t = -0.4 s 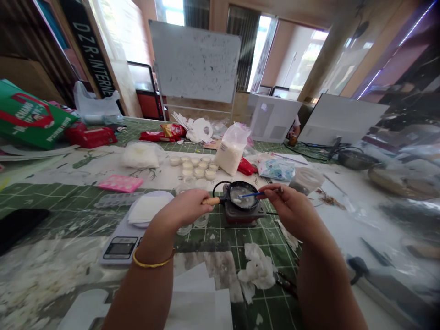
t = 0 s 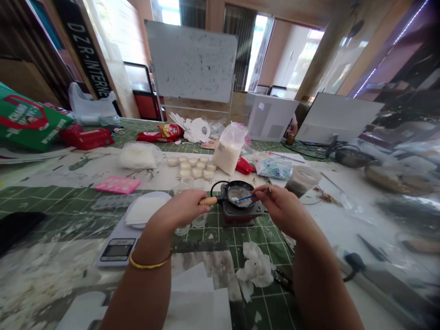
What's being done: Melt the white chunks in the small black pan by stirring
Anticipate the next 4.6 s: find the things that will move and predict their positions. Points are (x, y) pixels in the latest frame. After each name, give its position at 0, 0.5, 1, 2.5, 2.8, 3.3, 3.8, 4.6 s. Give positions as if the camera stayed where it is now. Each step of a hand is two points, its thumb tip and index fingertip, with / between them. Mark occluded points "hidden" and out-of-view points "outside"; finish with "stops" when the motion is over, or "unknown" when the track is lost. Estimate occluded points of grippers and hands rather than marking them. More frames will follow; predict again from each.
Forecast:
blue stirring stick: (250, 196) (250, 195) (250, 195) (251, 191) (248, 195) (259, 195) (274, 191) (273, 208)
left hand: (209, 207)/(203, 210) (210, 208)/(202, 210) (209, 208)/(202, 210) (211, 206)/(203, 211) (211, 207)/(203, 210) (216, 204)/(209, 208) stops
right hand: (261, 192)/(255, 195) (260, 192)/(253, 194) (260, 192)/(252, 193) (261, 190)/(255, 191) (260, 193)/(253, 193) (270, 196)/(263, 193) (281, 183)/(280, 188) (287, 216)/(280, 210)

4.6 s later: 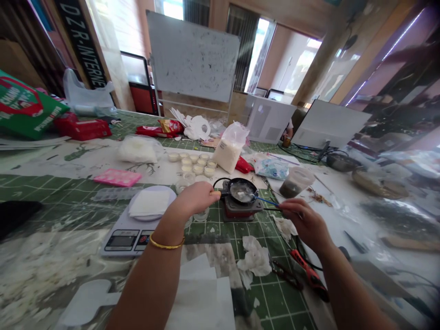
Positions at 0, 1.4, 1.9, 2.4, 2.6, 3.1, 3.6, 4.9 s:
blue stirring stick: (274, 204) (280, 192) (273, 183) (273, 186) (271, 193) (253, 195) (258, 193) (260, 189)
left hand: (221, 195)/(209, 203) (224, 195)/(208, 202) (224, 195)/(210, 205) (223, 195)/(211, 206) (222, 195)/(211, 205) (224, 196)/(210, 207) (225, 199)/(211, 207) (222, 204)/(210, 205)
right hand: (286, 210)/(280, 205) (290, 189)/(290, 189) (280, 177)/(282, 180) (277, 180)/(279, 186) (274, 186)/(276, 190) (263, 193)/(260, 193) (259, 190)/(256, 193) (264, 193)/(257, 194)

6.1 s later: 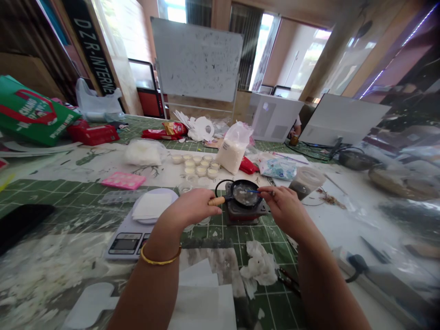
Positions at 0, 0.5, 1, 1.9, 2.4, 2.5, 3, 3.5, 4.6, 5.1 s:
blue stirring stick: (258, 192) (254, 194) (253, 193) (269, 190) (272, 188) (277, 187) (281, 184) (278, 183) (270, 196) (271, 193)
right hand: (265, 193)/(258, 191) (263, 195)/(255, 194) (260, 196)/(253, 193) (275, 190)/(271, 188) (279, 180)/(277, 188) (283, 179)/(281, 188) (289, 177)/(284, 185) (286, 178)/(283, 184) (272, 191)/(267, 196) (273, 191)/(269, 194)

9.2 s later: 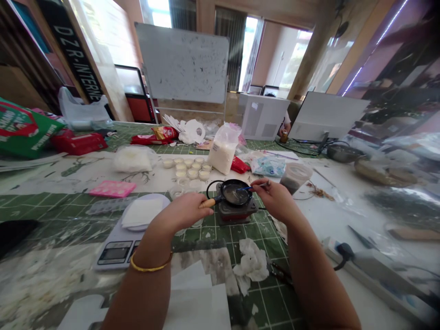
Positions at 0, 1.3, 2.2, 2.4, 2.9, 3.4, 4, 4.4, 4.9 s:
blue stirring stick: (252, 188) (246, 199) (259, 187) (267, 191) (279, 195) (277, 218) (279, 239) stops
crumpled white tissue: (251, 263) (251, 263) (251, 263) (251, 263) (262, 271) (229, 214) (231, 215) (236, 232) (243, 256)
left hand: (213, 210)/(202, 214) (212, 210)/(201, 214) (215, 202)/(209, 202) (245, 230)/(243, 223) (253, 260)/(257, 262) (226, 223)/(231, 216) (229, 219)/(230, 208) (232, 242)/(240, 235) (247, 273)/(252, 255)
right hand: (260, 185)/(255, 186) (251, 197)/(244, 197) (264, 187)/(260, 187) (279, 186)/(274, 186) (282, 191)/(279, 192) (287, 225)/(281, 219) (314, 257)/(309, 244) (342, 247)/(345, 251) (342, 248)/(344, 250)

